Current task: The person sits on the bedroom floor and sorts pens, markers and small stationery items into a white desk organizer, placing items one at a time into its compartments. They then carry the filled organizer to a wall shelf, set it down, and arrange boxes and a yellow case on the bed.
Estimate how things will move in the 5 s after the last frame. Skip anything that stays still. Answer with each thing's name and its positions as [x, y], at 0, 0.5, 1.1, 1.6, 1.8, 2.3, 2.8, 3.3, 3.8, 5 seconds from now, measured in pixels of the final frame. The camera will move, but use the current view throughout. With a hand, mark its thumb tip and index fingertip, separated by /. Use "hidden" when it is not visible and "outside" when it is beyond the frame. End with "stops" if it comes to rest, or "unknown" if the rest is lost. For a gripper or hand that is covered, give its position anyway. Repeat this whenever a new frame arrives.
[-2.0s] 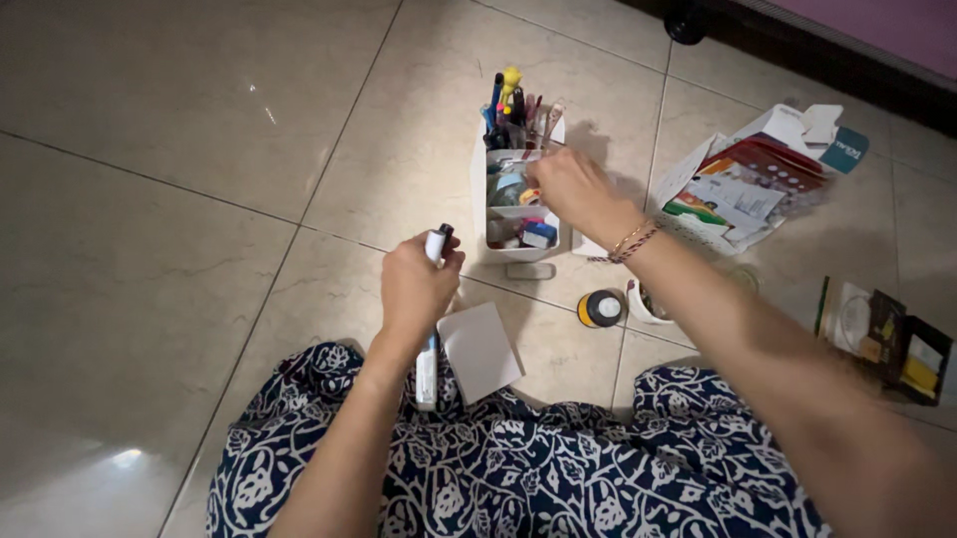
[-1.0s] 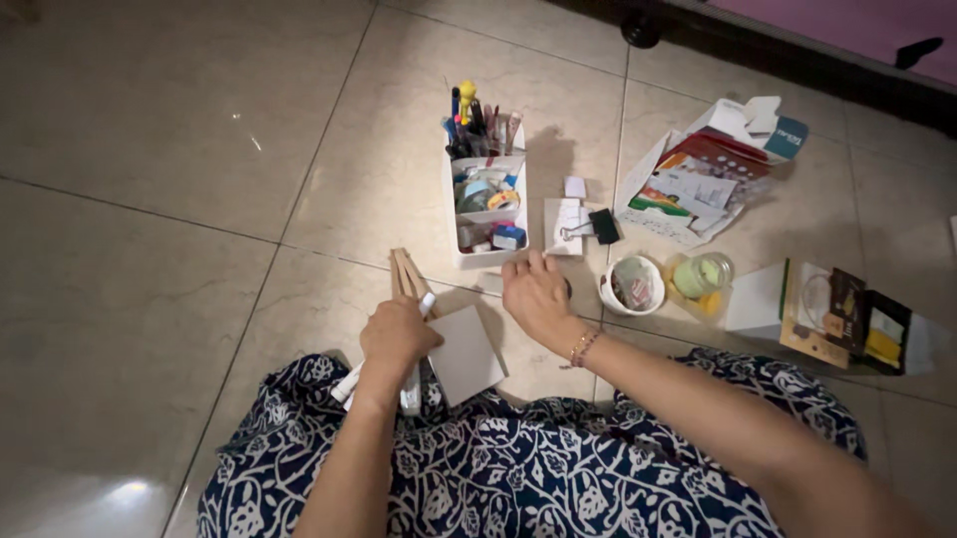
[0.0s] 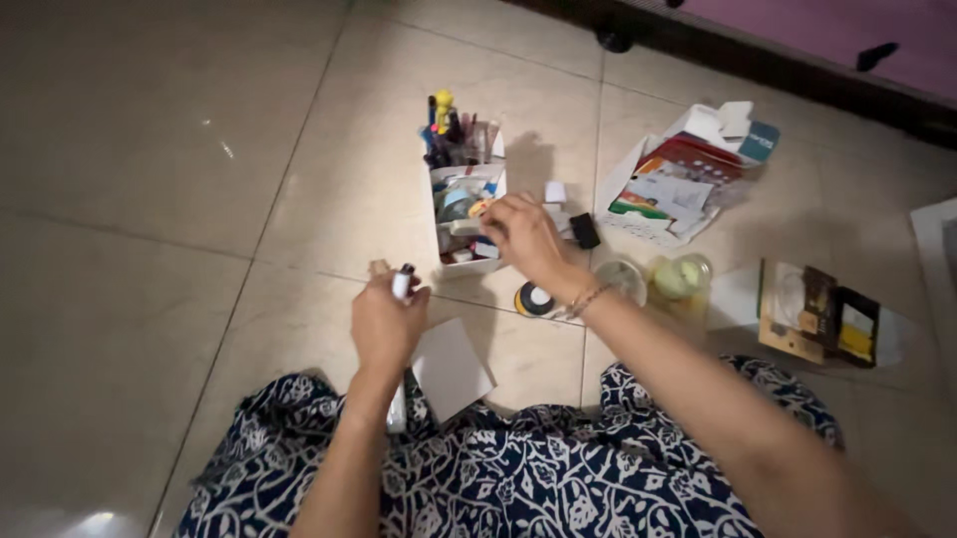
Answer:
pair of white markers: [401, 288] [348, 284] [370, 307] [358, 363] [365, 324] [266, 361] [369, 345] [404, 343] [420, 321] [417, 302]
white correction pen with blue cap: [396, 403] [396, 403] [395, 378] [397, 379] [377, 372] [285, 334] [389, 309] [425, 313] [436, 286] [411, 253]
small white canvas: [450, 369] [450, 369] [450, 369] [458, 366] [478, 362] [361, 277] [355, 271] stops
mini wooden easel: [383, 278] [383, 278] [401, 310] [404, 309] [395, 308] [346, 298] stops
clear plastic ruler: hidden hidden hidden hidden hidden hidden [518, 317] [522, 120] [482, 215] [475, 152]
left hand: [424, 286]/[409, 283] [370, 275]/[360, 289] [398, 319]/[387, 330] [408, 359]/[382, 341] [396, 351]/[383, 344] [288, 310]/[284, 328] [396, 287]/[394, 301] [433, 299]/[421, 310] [447, 270]/[460, 265] [432, 234]/[433, 250]
right hand: [486, 230]/[487, 220] [646, 276]/[643, 246] [585, 316]/[601, 241] [447, 372]/[457, 295] [471, 353]/[483, 300] [359, 280]/[396, 238] [502, 290]/[501, 281] [560, 100]/[563, 96] [507, 176]/[494, 154] [455, 131]/[437, 118]

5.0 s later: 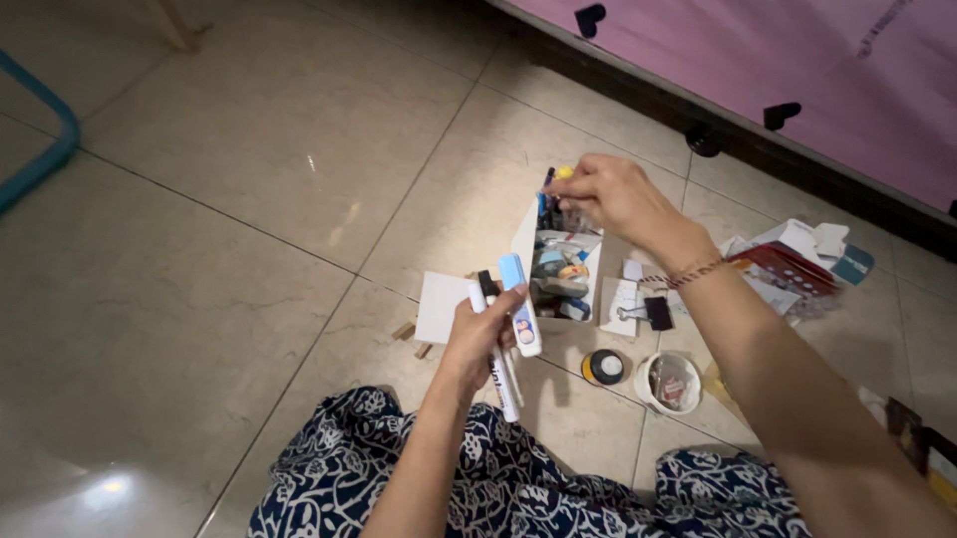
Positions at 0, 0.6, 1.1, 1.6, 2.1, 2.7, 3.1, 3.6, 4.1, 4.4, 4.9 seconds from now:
white desk organizer: [561, 266] [561, 266] [561, 266] [561, 266] [550, 271] [603, 225] [566, 107] outside hidden hidden hidden
pair of white markers: [493, 348] [490, 348] [489, 348] [512, 361] [494, 308] [483, 306] [425, 187] [265, 125] hidden hidden hidden
white correction pen with blue cap: [520, 305] [514, 302] [514, 303] [610, 298] [595, 266] [694, 200] [696, 57] outside hidden hidden hidden
left hand: [522, 289]/[518, 303] [514, 288]/[513, 303] [514, 288]/[512, 300] [522, 298]/[536, 303] [517, 265]/[511, 276] [557, 228]/[548, 217] [508, 72]/[495, 109] [293, 9]/outside unknown
right hand: [562, 203]/[548, 189] [581, 187]/[577, 185] [566, 222]/[555, 188] [587, 299]/[586, 269] [575, 267]/[578, 272] [658, 191]/[670, 216] [641, 56]/[653, 87] outside unknown

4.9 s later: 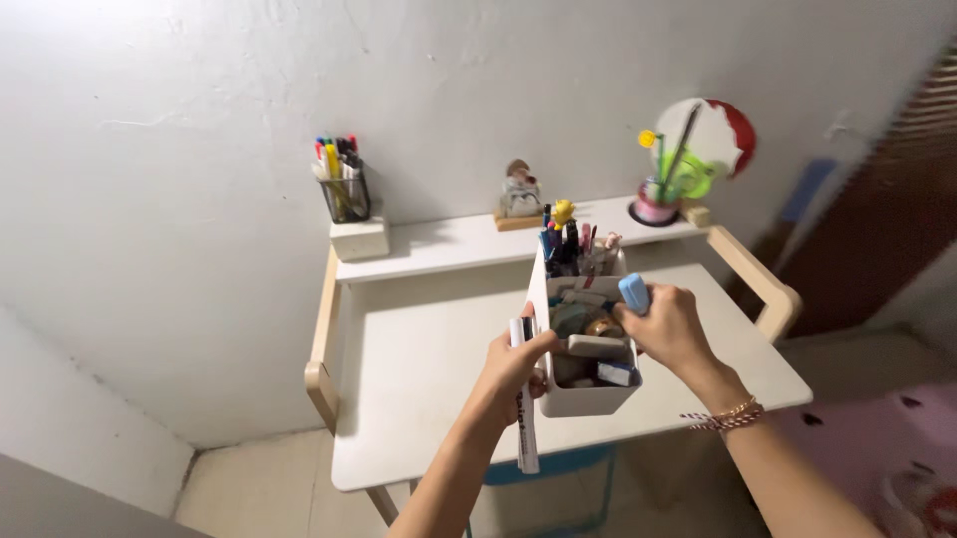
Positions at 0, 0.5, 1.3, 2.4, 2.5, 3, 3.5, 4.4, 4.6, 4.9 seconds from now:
white desk organizer: [585, 329] [518, 277] [599, 247] [421, 251] [421, 249] [409, 229] stops
pair of white markers: [523, 395] [480, 334] [526, 311] [378, 317] [375, 304] [341, 187] [311, 138] [325, 148] [318, 142] [324, 148]
white correction pen with blue cap: [636, 300] [552, 254] [633, 222] [444, 225] [444, 222] [381, 184] [416, 151] [372, 169] [378, 164] [361, 166]
left hand: [555, 343]/[545, 317] [496, 293]/[479, 269] [543, 265]/[535, 270] [362, 274]/[373, 281] [355, 262]/[369, 268] [334, 147]/[348, 163] [326, 118]/[325, 145] [337, 133]/[318, 147] [333, 133]/[311, 122] [329, 133]/[328, 124]
right hand: [620, 307]/[635, 310] [542, 258]/[555, 260] [621, 228]/[635, 234] [433, 224]/[444, 230] [434, 221]/[446, 226] [360, 194]/[355, 187] [389, 151]/[389, 152] [369, 175]/[363, 158] [365, 179]/[363, 162] [344, 174]/[347, 154]

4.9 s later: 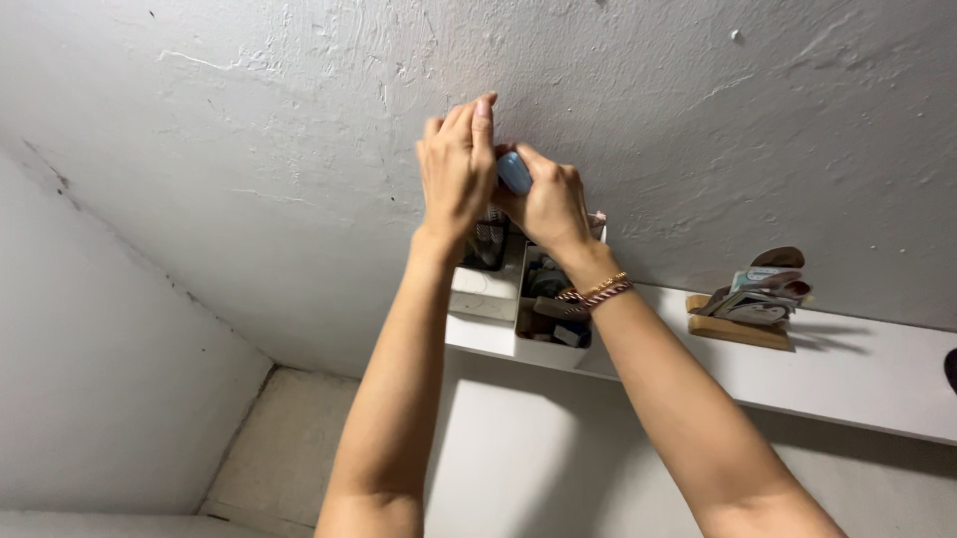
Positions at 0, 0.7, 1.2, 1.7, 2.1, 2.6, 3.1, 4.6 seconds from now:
pair of white markers: [467, 158] [483, 185] [494, 205] [494, 205] [494, 205] [494, 205] hidden hidden
white correction pen with blue cap: [514, 175] [520, 173] [612, 226] [650, 231] [575, 215] [630, 212] [903, 338] hidden
left hand: [480, 114]/[482, 93] [461, 178]/[461, 134] [461, 206]/[468, 142] [550, 272]/[554, 239] [556, 283]/[552, 247] [549, 264]/[551, 239] [870, 350]/[864, 334] outside
right hand: [487, 182]/[499, 151] [491, 183]/[508, 127] [607, 181]/[601, 199] [657, 215]/[654, 209] [557, 219]/[566, 197] [621, 206]/[637, 183] [887, 352]/[926, 319] outside

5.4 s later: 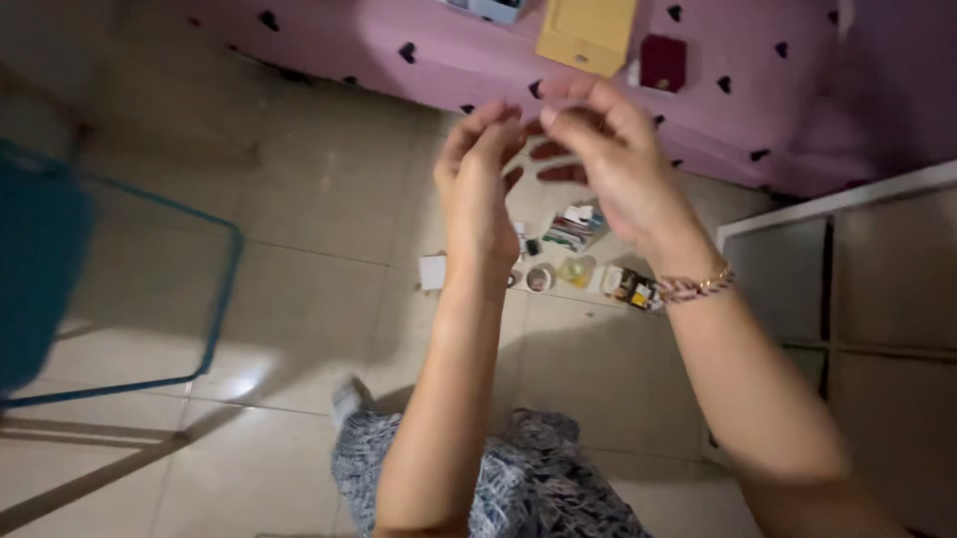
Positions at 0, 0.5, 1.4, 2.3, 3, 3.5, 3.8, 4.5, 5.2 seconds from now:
small white canvas: [434, 272] [427, 280] [423, 285] [456, 275] [491, 270] [498, 274] [501, 276] stops
mini wooden easel: hidden hidden [425, 288] [459, 277] [495, 273] [510, 267] [511, 261] [502, 258] [502, 257]
black and yellow ink bottle: [513, 278] [513, 278] [513, 278] [498, 279] [523, 278] [528, 282] [532, 281] [532, 276] [532, 271]
left hand: [503, 122]/[499, 104] [465, 212]/[467, 204] [457, 286]/[438, 269] [459, 267]/[453, 265] [485, 259]/[493, 262] [494, 265]/[500, 266] [499, 270]/[498, 263] [502, 287]/[497, 263] [501, 294]/[496, 269]
right hand: [544, 106]/[534, 90] [516, 219]/[508, 218] [535, 282]/[539, 260] [490, 300]/[491, 282] [507, 295]/[509, 281] [509, 294]/[512, 280] [520, 293]/[517, 277] [517, 290]/[517, 270] [516, 278]/[515, 276]

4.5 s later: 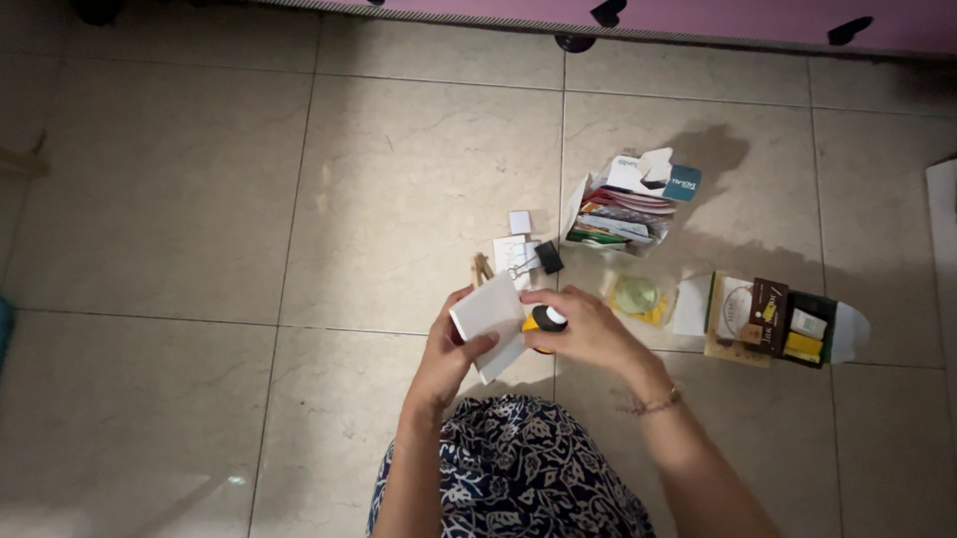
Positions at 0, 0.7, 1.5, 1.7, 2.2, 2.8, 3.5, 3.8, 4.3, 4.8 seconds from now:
small white canvas: [492, 324] [492, 335] [454, 293] [440, 286] [440, 308] [428, 303] [428, 303] [428, 303] [428, 303] hidden
mini wooden easel: [483, 284] [480, 283] [445, 286] [433, 280] [425, 297] [417, 286] stops
black and yellow ink bottle: [544, 323] [544, 311] [493, 260] [477, 255] [480, 284] [495, 316] stops
open carton of sachets: [625, 209] [625, 209] [625, 209] [625, 209] [625, 209] [625, 209] [603, 203] [587, 199] stops
black binder clip: [547, 257] [547, 257] [547, 257] [547, 257] [547, 257] [547, 257] [542, 264] [552, 278] [549, 269] [544, 256]
left hand: [496, 339]/[484, 291] [493, 355]/[482, 302] [469, 315]/[464, 288] [458, 307]/[448, 285] [447, 331]/[437, 299] [449, 372]/[434, 365] [536, 314]/[534, 308] [514, 291]/[490, 266] [502, 269]/[485, 265] [509, 84]/[512, 89]
right hand: [526, 341]/[525, 299] [521, 319]/[521, 312] [483, 286]/[487, 268] [469, 282]/[474, 268] [481, 307]/[483, 274] [522, 327]/[533, 296] [620, 239]/[630, 241] [599, 271]/[607, 261] [532, 269]/[521, 250] [574, 59]/[563, 56]

